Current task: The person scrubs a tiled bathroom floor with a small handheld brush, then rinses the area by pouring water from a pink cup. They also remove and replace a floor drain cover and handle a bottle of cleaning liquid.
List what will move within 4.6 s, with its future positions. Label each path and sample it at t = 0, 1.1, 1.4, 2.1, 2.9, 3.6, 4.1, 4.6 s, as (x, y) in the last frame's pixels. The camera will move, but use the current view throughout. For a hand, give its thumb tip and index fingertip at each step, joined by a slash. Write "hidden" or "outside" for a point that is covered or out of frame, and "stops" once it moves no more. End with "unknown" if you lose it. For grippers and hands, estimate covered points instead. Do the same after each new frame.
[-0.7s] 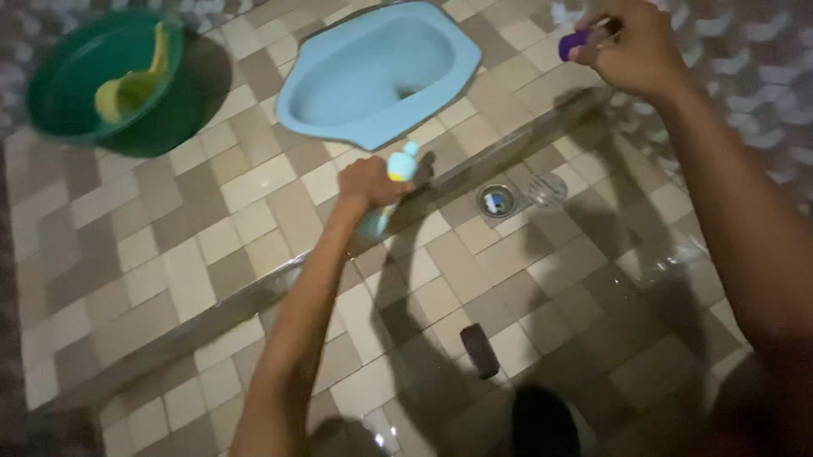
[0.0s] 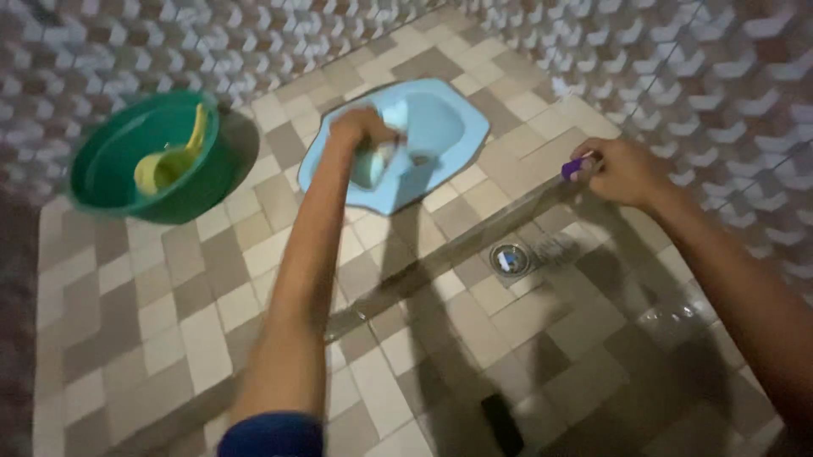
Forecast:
light blue cleaning liquid bottle: (380, 143) (296, 221) (283, 132) (377, 171) (440, 201) (441, 198) (446, 208) (470, 220)
purple bottle cap: (572, 168) (588, 151) (592, 155) (512, 127) (454, 179) (453, 181) (457, 191) (482, 206)
left hand: (407, 149)/(377, 135) (317, 204)/(294, 211) (309, 111)/(283, 128) (397, 175)/(368, 148) (451, 217)/(440, 190) (453, 216)/(443, 188) (457, 228)/(450, 193) (483, 235)/(468, 213)
right hand: (582, 175)/(575, 163) (601, 165)/(590, 150) (599, 167)/(599, 151) (526, 142)/(519, 116) (463, 184)/(454, 172) (443, 169)/(483, 175) (446, 176)/(488, 188) (475, 194)/(507, 217)

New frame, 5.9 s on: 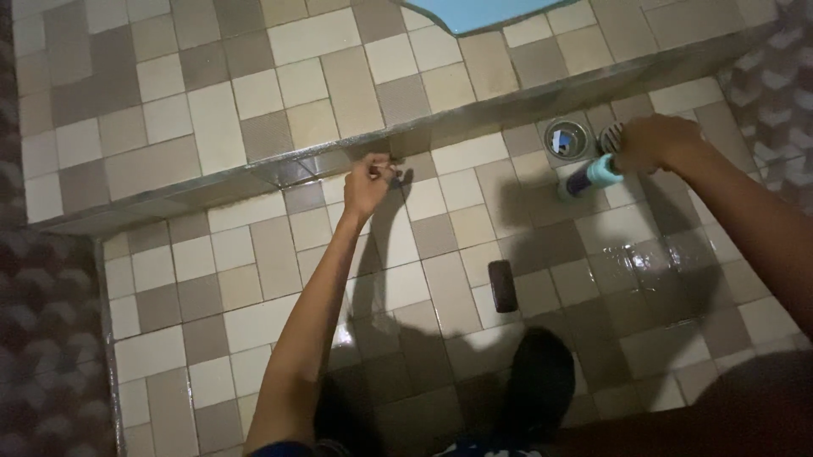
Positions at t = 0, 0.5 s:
right hand: (618, 170)/(643, 172) (609, 186)/(636, 175)

